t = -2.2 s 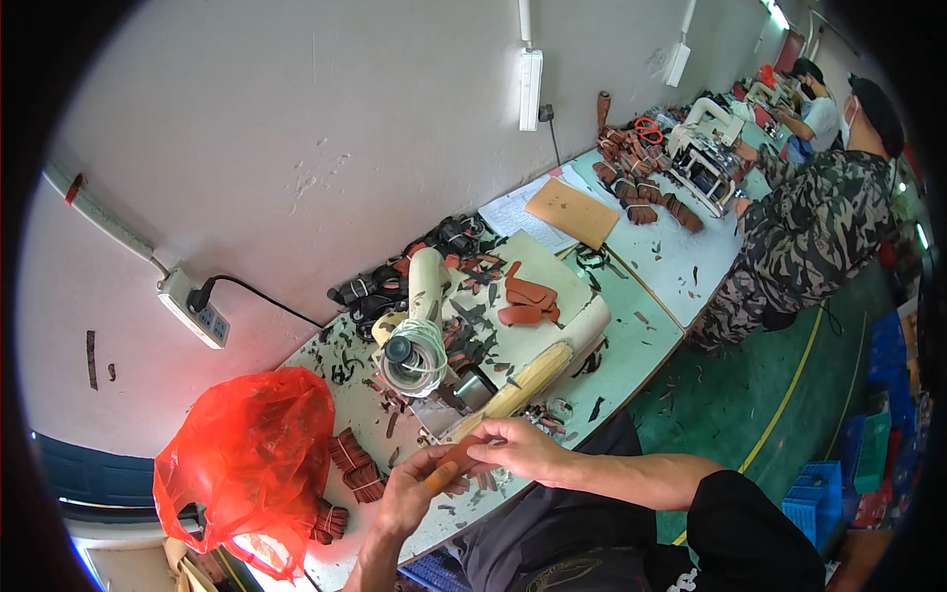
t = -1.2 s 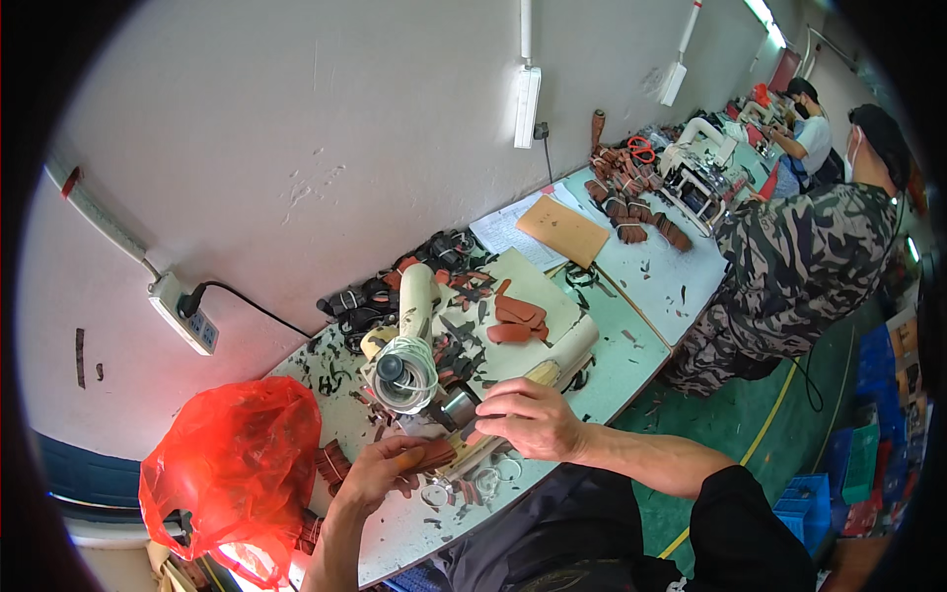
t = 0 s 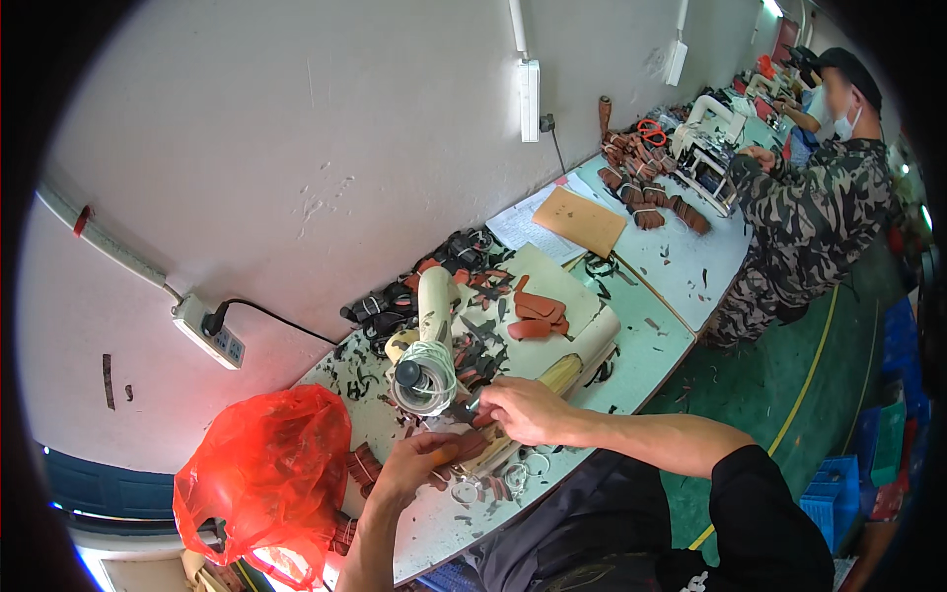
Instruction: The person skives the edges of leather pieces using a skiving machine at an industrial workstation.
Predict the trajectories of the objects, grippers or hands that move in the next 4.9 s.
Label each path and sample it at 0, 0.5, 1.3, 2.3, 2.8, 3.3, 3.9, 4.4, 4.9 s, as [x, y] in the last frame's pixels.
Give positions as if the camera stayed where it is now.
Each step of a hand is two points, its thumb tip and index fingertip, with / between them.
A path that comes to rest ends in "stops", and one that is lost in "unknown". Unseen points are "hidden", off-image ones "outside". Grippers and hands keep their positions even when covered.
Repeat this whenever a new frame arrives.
brown leather piece: [469, 443] [465, 441] [471, 438] [489, 424] [488, 468] [490, 456] [461, 454] stops
left hand: [453, 440]/[458, 444] [449, 441]/[453, 445] [453, 439]/[456, 443] [455, 432]/[456, 433] [513, 477]/[521, 461] [494, 486]/[476, 454] [453, 448]/[460, 450] [457, 444]/[465, 440] [450, 446]/[456, 455]
right hand: [498, 416]/[490, 412] [501, 411]/[493, 408] [498, 415]/[493, 405] [503, 421]/[493, 410] [517, 479]/[499, 468] [494, 469]/[474, 456] [503, 423]/[501, 410] [514, 422]/[503, 417] [533, 434]/[521, 443]

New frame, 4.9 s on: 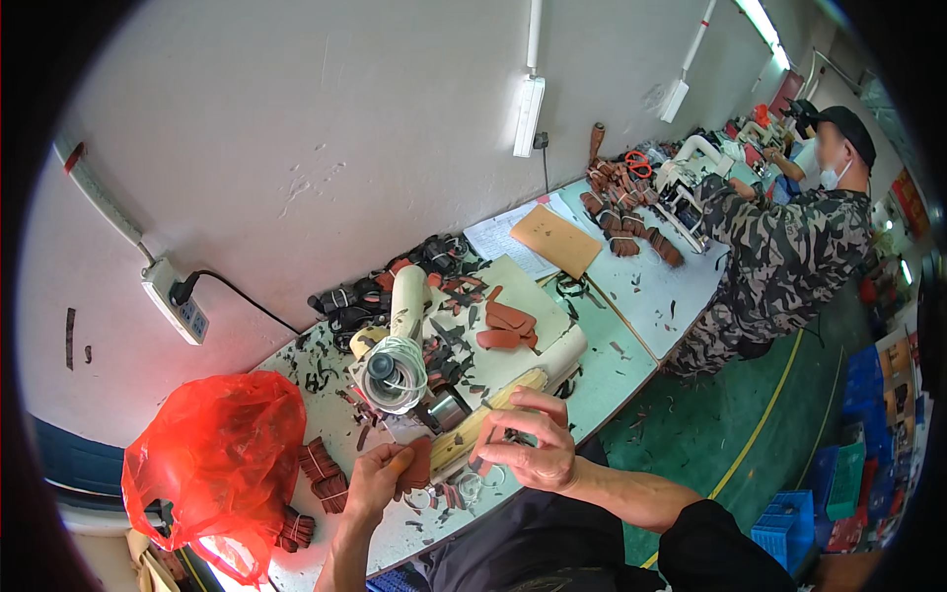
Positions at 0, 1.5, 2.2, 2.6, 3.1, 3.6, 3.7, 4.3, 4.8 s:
brown leather piece: [416, 462] [417, 454] [425, 445] [412, 456] [419, 449] [419, 447] [419, 445] [444, 434] [479, 407]
left hand: [408, 449]/[414, 458] [411, 442]/[411, 445] [414, 440]/[415, 432] [405, 442]/[406, 446] [407, 444]/[407, 439] [403, 449]/[402, 441] [409, 444]/[407, 437] [409, 438]/[403, 427] [390, 463]/[383, 455]
right hand: [497, 441]/[486, 450] [468, 425]/[458, 417] [459, 425]/[451, 418] [465, 430]/[455, 423] [467, 428]/[457, 412] [468, 430]/[458, 420] [467, 430]/[456, 422] [463, 430]/[451, 420] [492, 423]/[482, 411]

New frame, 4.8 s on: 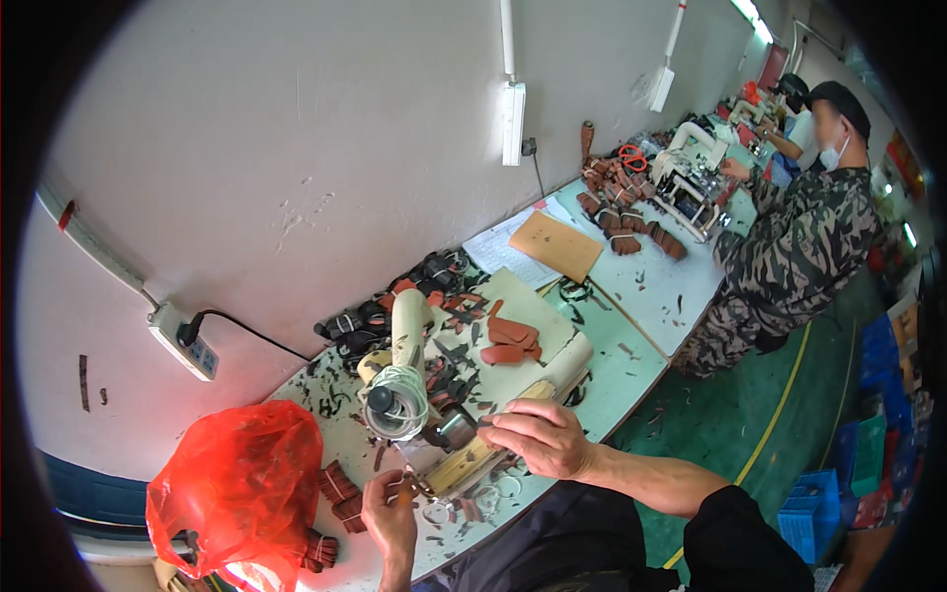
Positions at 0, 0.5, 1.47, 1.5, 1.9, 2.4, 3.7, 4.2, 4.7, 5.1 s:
brown leather piece: [487, 425] [518, 337] hidden hidden hidden hidden hidden hidden hidden hidden
stack of reddish-brown leather pieces: [511, 342] [505, 345] [498, 341] [496, 340] [525, 357] [483, 498] [426, 574] [423, 579] [392, 572] [425, 579]
white rubber band: hidden hidden hidden hidden [436, 516] [436, 516] [437, 514] [441, 550] [438, 580] [424, 588]
left hand: [407, 482]/[400, 475] [441, 515]/[437, 507] [507, 366]/[498, 351] [504, 365]/[495, 351] [508, 376]/[505, 371] [505, 498]/[497, 478] [453, 575]/[432, 563] [453, 587]/[448, 571] outside/[411, 556] outside/[447, 574]
right hand: [501, 439]/[489, 429] [520, 348]/[514, 330] [505, 344]/[511, 324] [504, 345]/[510, 325] [518, 368]/[519, 333] [497, 515]/[493, 464] [451, 525]/[450, 520] [445, 532]/[452, 545] [481, 578]/[469, 574] outside

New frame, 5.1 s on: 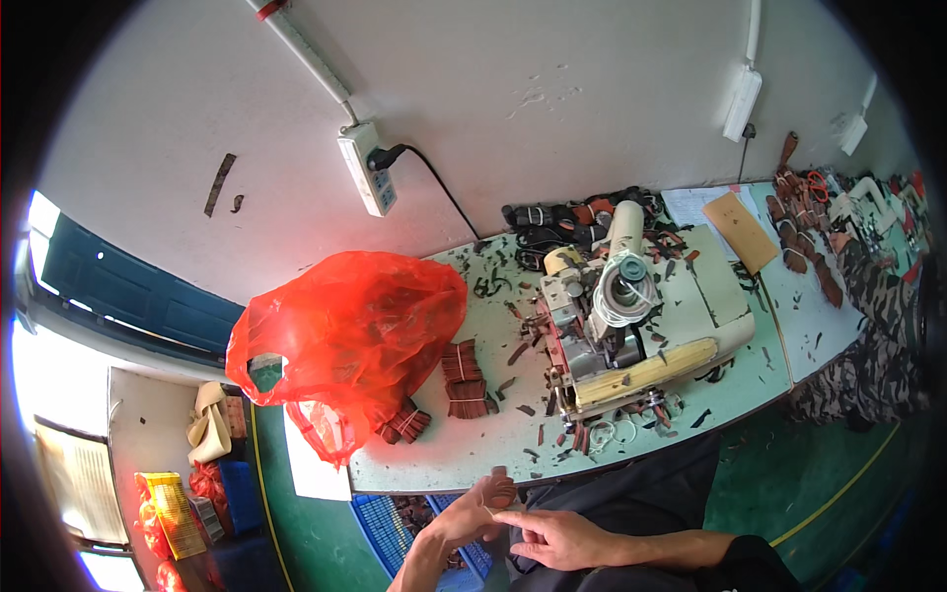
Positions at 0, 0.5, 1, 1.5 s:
stack of reddish-brown leather pieces: [497, 491] [331, 418] hidden hidden
white rubber band: [496, 499] [328, 412] hidden hidden
banded bundle of brown leather pieces: [468, 400] [468, 400] [468, 400] [454, 419]
left hand: [514, 517]/[520, 495] [338, 420]/[335, 409] [417, 424]/[395, 420] [464, 430]/[436, 415]
right hand: [515, 548]/[504, 522] [528, 539]/[521, 520] [544, 513]/[541, 497] [518, 474]/[518, 439]

